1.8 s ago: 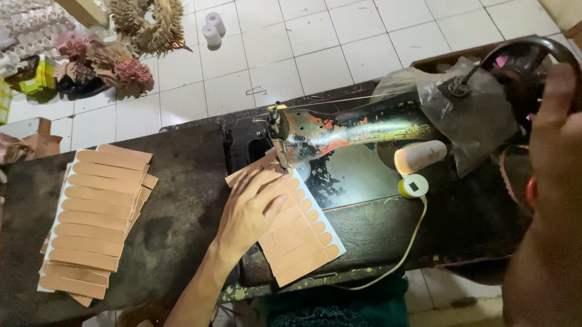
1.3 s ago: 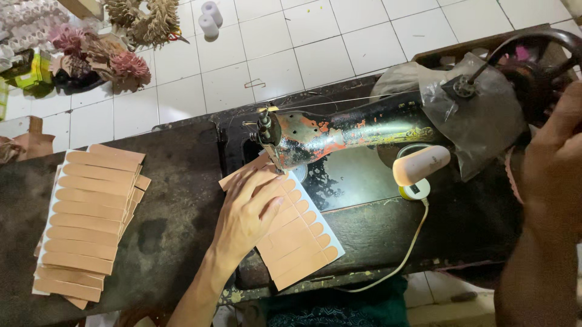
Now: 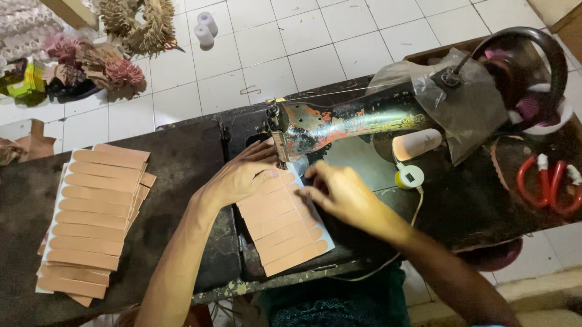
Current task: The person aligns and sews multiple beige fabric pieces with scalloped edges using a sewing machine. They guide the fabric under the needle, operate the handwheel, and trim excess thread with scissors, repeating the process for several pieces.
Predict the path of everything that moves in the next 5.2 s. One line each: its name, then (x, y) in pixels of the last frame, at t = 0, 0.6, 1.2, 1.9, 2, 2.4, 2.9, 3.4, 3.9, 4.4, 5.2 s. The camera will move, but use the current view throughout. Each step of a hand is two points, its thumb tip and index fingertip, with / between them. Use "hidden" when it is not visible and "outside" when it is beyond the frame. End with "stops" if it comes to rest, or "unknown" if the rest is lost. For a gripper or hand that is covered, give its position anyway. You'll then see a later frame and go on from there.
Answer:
sheet of beige scalloped strips on white backing: (280, 211) (303, 206) (313, 193) (322, 184) (320, 182) (322, 180) (314, 179) (302, 151) (306, 157) (305, 153) (305, 144)
left hand: (275, 174)/(283, 162) (281, 182)/(277, 157) (284, 187)/(274, 158) (287, 184)/(272, 158) (286, 183)/(272, 156) (286, 181)/(270, 156) (263, 176)/(267, 158) (288, 184)/(277, 160) (284, 185)/(283, 165) (282, 178)/(282, 154) (282, 179)/(281, 154)
right hand: (303, 192)/(311, 179) (337, 190)/(342, 177) (343, 192)/(347, 181) (521, 79)/(519, 96) (519, 61)/(520, 55) (507, 33)/(506, 24) (363, 186)/(355, 174) (320, 144)/(316, 145) (362, 209)/(354, 192) (524, 64)/(524, 49) (550, 92)/(558, 83)

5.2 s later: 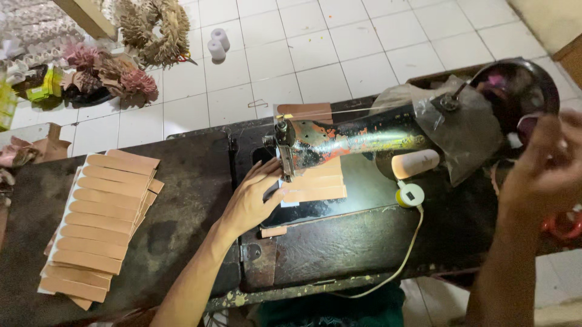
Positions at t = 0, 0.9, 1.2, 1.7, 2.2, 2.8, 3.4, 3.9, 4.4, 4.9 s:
sheet of beige scalloped strips on white backing: (309, 159) (308, 161) (309, 159) (307, 153) (306, 150) (304, 148) (303, 149) (271, 149) (246, 179) (245, 179)
left hand: (285, 192)/(286, 168) (284, 193)/(282, 168) (283, 195)/(286, 168) (283, 191)/(286, 167) (284, 189)/(286, 166) (284, 190)/(288, 175) (284, 189)/(287, 169) (289, 196)/(279, 176) (279, 190)/(285, 181) (269, 202)/(272, 177)
right hand: (546, 120)/(553, 112) (324, 160)/(320, 160) (327, 192)/(317, 177) (515, 107)/(529, 90) (521, 71)/(528, 60) (321, 165)/(325, 170) (326, 167)/(326, 172) (324, 164)/(319, 162) (322, 166)/(325, 172) (316, 167)/(314, 169)

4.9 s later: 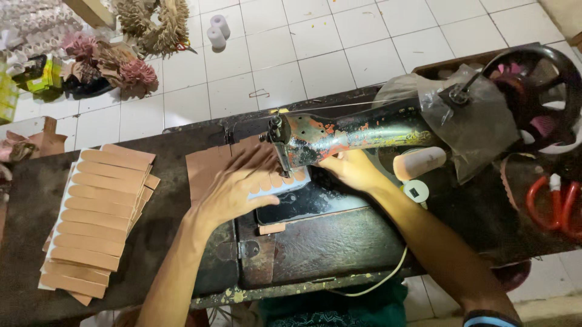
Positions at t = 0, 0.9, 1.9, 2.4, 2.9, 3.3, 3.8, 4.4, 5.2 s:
sheet of beige scalloped strips on white backing: (244, 173) (246, 165) (242, 191) (242, 203) (250, 214) (262, 225) (310, 223) (327, 210) (330, 190)
left hand: (269, 197)/(272, 170) (270, 182)/(279, 175) (275, 192)/(278, 176) (272, 183)/(275, 172) (271, 178)/(278, 164) (272, 185)/(276, 170) (279, 195)/(275, 176) (281, 196)/(280, 171) (285, 191)/(280, 168)
right hand: (318, 160)/(316, 161) (320, 166)/(315, 167) (319, 166)/(314, 163) (303, 199)/(305, 189) (252, 237)/(248, 229) (278, 280)/(272, 259) (354, 229)/(348, 222) (409, 228)/(415, 215) (526, 57)/(522, 53)

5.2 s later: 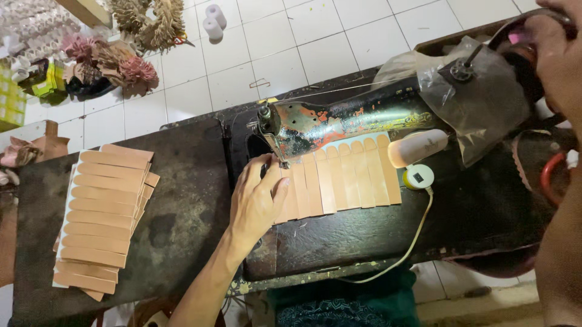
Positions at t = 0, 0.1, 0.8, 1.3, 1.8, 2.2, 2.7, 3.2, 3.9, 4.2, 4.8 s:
sheet of beige scalloped strips on white backing: (332, 178) (333, 177) (312, 140) (308, 139) (309, 135) (307, 128) (306, 126) (308, 127) (305, 127) (311, 123) (310, 126)
left hand: (286, 182)/(279, 158) (285, 181)/(279, 159) (295, 187)/(286, 172) (284, 180)/(285, 151) (283, 176)/(285, 152) (283, 172)/(284, 150) (287, 173)/(284, 147) (286, 173)/(284, 149) (283, 173)/(285, 153) stops
right hand: (540, 21)/(535, 17) (535, 33)/(521, 27) (313, 140)/(302, 120) (343, 193)/(327, 177) (536, 69)/(570, 45) (539, 12)/(543, 7) (334, 184)/(327, 160) (326, 135)/(321, 126) (342, 174)/(335, 154) (444, 205)/(443, 177) (565, 162)/(558, 156)

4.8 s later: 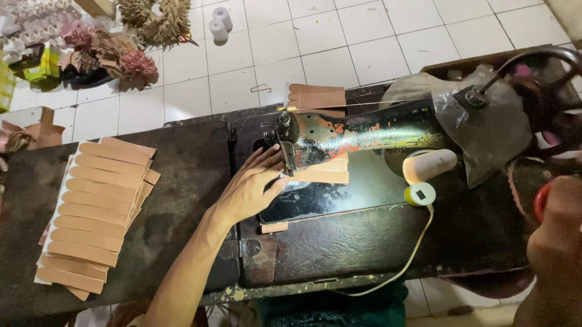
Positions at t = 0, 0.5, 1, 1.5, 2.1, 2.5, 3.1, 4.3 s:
sheet of beige scalloped strips on white backing: (316, 136) (311, 132) (313, 131) (311, 130) (239, 167) (236, 166) (236, 163) (252, 228)
left hand: (285, 180)/(290, 162) (285, 178)/(288, 157) (284, 178)/(291, 165) (287, 175)/(289, 156) (285, 178)/(284, 171) (282, 182)/(288, 172) (274, 181)/(280, 178) (279, 195)/(279, 177)
right hand: (556, 191)/(549, 184) (548, 58)/(534, 55) (523, 52)/(520, 52) (345, 214)/(348, 200) (323, 151)/(319, 149) (322, 157)/(320, 157) (325, 162)/(324, 164) (320, 160)/(315, 159)

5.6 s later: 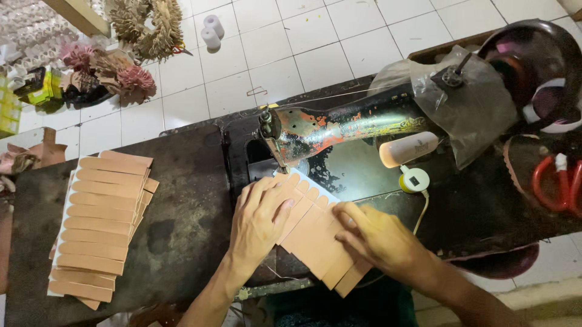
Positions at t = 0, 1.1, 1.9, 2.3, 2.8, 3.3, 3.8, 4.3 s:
sheet of beige scalloped strips on white backing: (314, 229) (339, 186) (342, 176) (290, 132) (296, 134) (304, 130) (303, 125) (264, 112)
left hand: (289, 201)/(280, 184) (288, 198)/(284, 180) (287, 188)/(278, 157) (290, 189)/(281, 173) (285, 185)/(282, 165) (283, 182)/(285, 165) (271, 143)/(256, 121) (263, 129)/(257, 126)
right hand: (336, 234)/(335, 212) (507, 141)/(520, 123) (318, 190)/(310, 164) (325, 145)/(321, 146) (330, 164)/(326, 159) (509, 122)/(521, 94) (550, 51)/(556, 33) (314, 141)/(307, 133)

